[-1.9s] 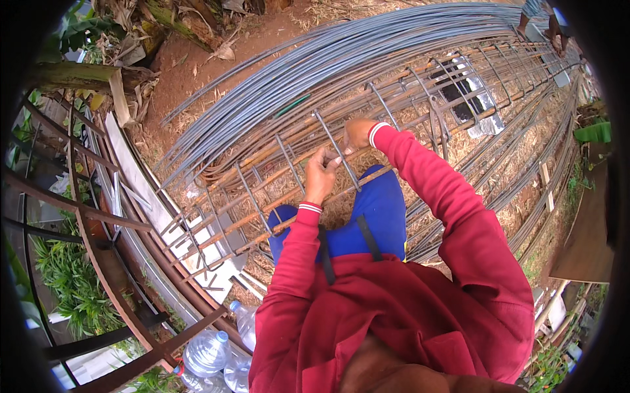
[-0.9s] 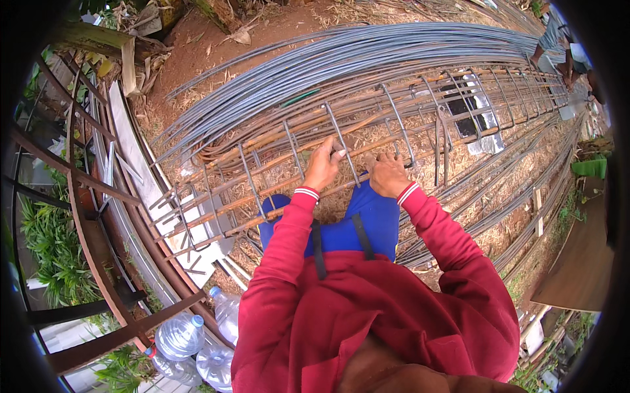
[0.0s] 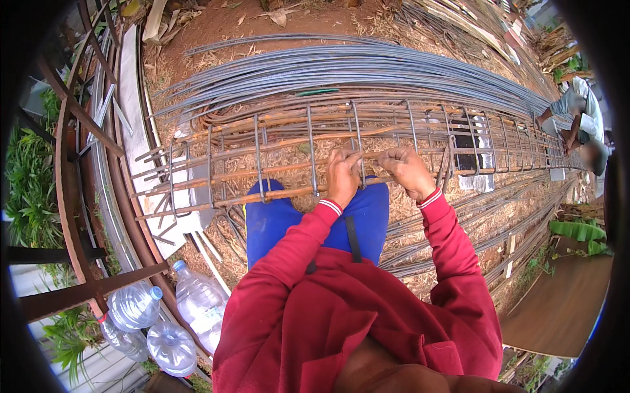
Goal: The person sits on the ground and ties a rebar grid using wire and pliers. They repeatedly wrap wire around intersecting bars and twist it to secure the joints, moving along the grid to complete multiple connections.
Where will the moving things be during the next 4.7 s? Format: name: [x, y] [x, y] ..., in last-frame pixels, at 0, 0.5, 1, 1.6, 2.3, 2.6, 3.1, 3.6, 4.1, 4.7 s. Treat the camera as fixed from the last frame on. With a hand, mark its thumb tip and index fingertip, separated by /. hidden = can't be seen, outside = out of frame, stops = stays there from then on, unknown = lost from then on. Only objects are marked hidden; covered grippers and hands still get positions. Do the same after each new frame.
metal pincer pliers: [448, 162] [448, 162] [448, 162] [444, 165] [407, 181] [407, 171] [401, 162] [400, 154] [393, 185] [401, 176]
thin tie wire: [370, 157] [353, 143] [365, 162] [357, 161] [362, 156] stops
left hand: [357, 162]/[361, 149] [361, 161]/[347, 141] [360, 159]/[362, 154] [359, 155]/[353, 153] [409, 173]/[419, 177] [397, 161]/[408, 157] [388, 152]/[400, 144] [381, 153]/[398, 149] [376, 148]/[390, 163] [388, 154]/[400, 170]
right hand: [380, 161]/[376, 165] [358, 137]/[356, 132] [374, 169]/[369, 177] [425, 191]/[444, 179] [435, 206]/[433, 197] [435, 176]/[432, 159] [427, 157]/[420, 133] [428, 161]/[430, 155] [405, 196]/[416, 208] [415, 192]/[424, 205]

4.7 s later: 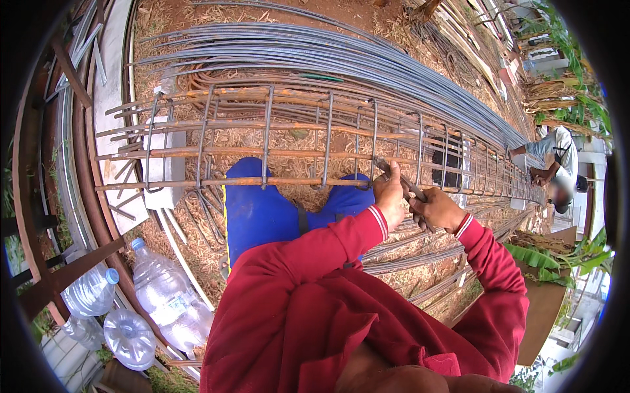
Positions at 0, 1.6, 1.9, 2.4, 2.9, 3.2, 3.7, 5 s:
metal pincer pliers: [407, 185] [405, 169] [410, 168] [403, 190] [395, 199] [407, 183] [408, 174] [397, 194]
left hand: [393, 160]/[400, 177] [393, 169]/[407, 168] [387, 157]/[406, 161] [393, 159]/[402, 172] [397, 171]/[399, 181] [401, 161]/[411, 165] [403, 166]/[410, 152] [378, 159]/[381, 176]
right hand: [412, 201]/[417, 214] [430, 178]/[419, 142] [438, 172]/[437, 151] [417, 216]/[427, 202] [404, 221]/[411, 219] [427, 201]/[433, 193] [428, 187]/[434, 178] [389, 210]/[392, 201]

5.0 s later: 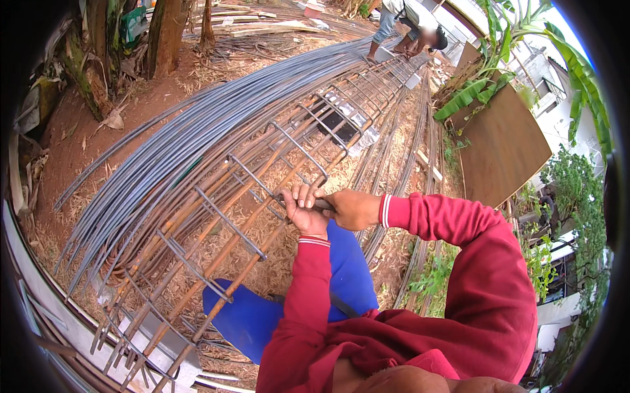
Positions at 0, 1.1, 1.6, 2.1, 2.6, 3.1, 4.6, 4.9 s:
metal pincer pliers: [315, 203] [321, 193] [325, 188] [316, 196] [312, 188] [326, 188] [321, 175] [323, 180]
left hand: [278, 191]/[293, 199] [299, 173]/[306, 183] [286, 176]/[306, 181] [279, 183]/[303, 186] [271, 194]/[288, 175] [283, 178]/[296, 192] [280, 174]/[303, 173] [281, 174]/[300, 178]
right hand: [326, 214]/[321, 204] [349, 195]/[342, 178] [350, 195]/[349, 186] [341, 206]/[345, 198] [324, 196]/[346, 197] [330, 197]/[352, 198] [340, 174]/[342, 162] [329, 189]/[353, 186]

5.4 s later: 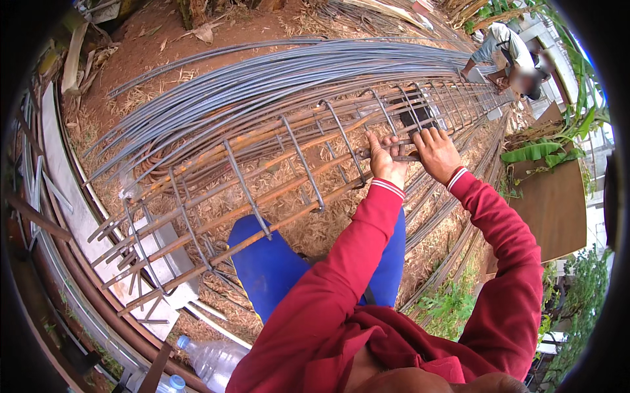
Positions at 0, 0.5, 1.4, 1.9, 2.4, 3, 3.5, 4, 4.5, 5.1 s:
metal pincer pliers: [400, 151] [400, 158] [400, 163] [393, 165] [388, 164] [377, 141] [391, 142] [403, 120] [410, 141] [414, 154]
left hand: [365, 131]/[380, 142] [364, 138]/[380, 149] [362, 138]/[378, 149] [361, 142]/[374, 152] [372, 146]/[375, 149] [362, 155]/[341, 116] [368, 154]/[342, 124] [374, 164]/[350, 132] [384, 169]/[355, 141] [377, 171]/[354, 144]
right hand: [419, 149]/[417, 135] [409, 181]/[424, 177] [409, 184]/[422, 181] [402, 179]/[410, 182] [399, 176]/[400, 168] [377, 158]/[385, 147] [389, 156]/[393, 149] [408, 142]/[416, 128] [414, 149]/[419, 140] [411, 156]/[418, 147]

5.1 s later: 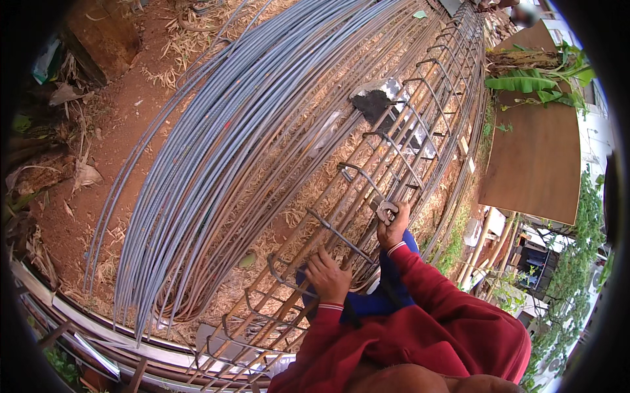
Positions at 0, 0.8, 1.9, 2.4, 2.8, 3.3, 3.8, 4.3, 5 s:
metal pincer pliers: [387, 211] [373, 216] [375, 209] [376, 210] [375, 208] [371, 204] [373, 202] [366, 200] [365, 200]
long rusty rebar cage: [345, 234] [339, 243] [338, 239] [338, 238] [338, 238] [336, 237] [335, 235] [332, 236] [330, 233]

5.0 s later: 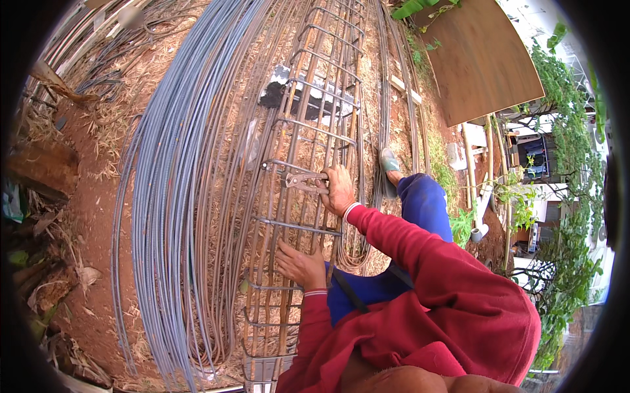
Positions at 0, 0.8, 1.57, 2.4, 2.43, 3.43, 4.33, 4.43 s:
metal pincer pliers: [308, 183] [364, 124] [400, 86] [404, 88] [405, 87] [364, 12] [344, 36] [344, 35]
long rusty rebar cage: [300, 227] [315, 107] stops
left hand: [314, 240]/[277, 241] [329, 204]/[289, 193] [307, 103]/[280, 94] [321, 114]/[293, 102] [322, 113]/[293, 102] [320, 106]/[292, 92] [372, 164]/[368, 168] [369, 162]/[365, 166]
right hand: [321, 183]/[324, 170] [372, 154]/[373, 141] [409, 102]/[401, 106] [407, 98]/[404, 100] [410, 97]/[407, 98] [367, 24]/[363, 28] [348, 47]/[344, 49] [348, 46]/[344, 47]

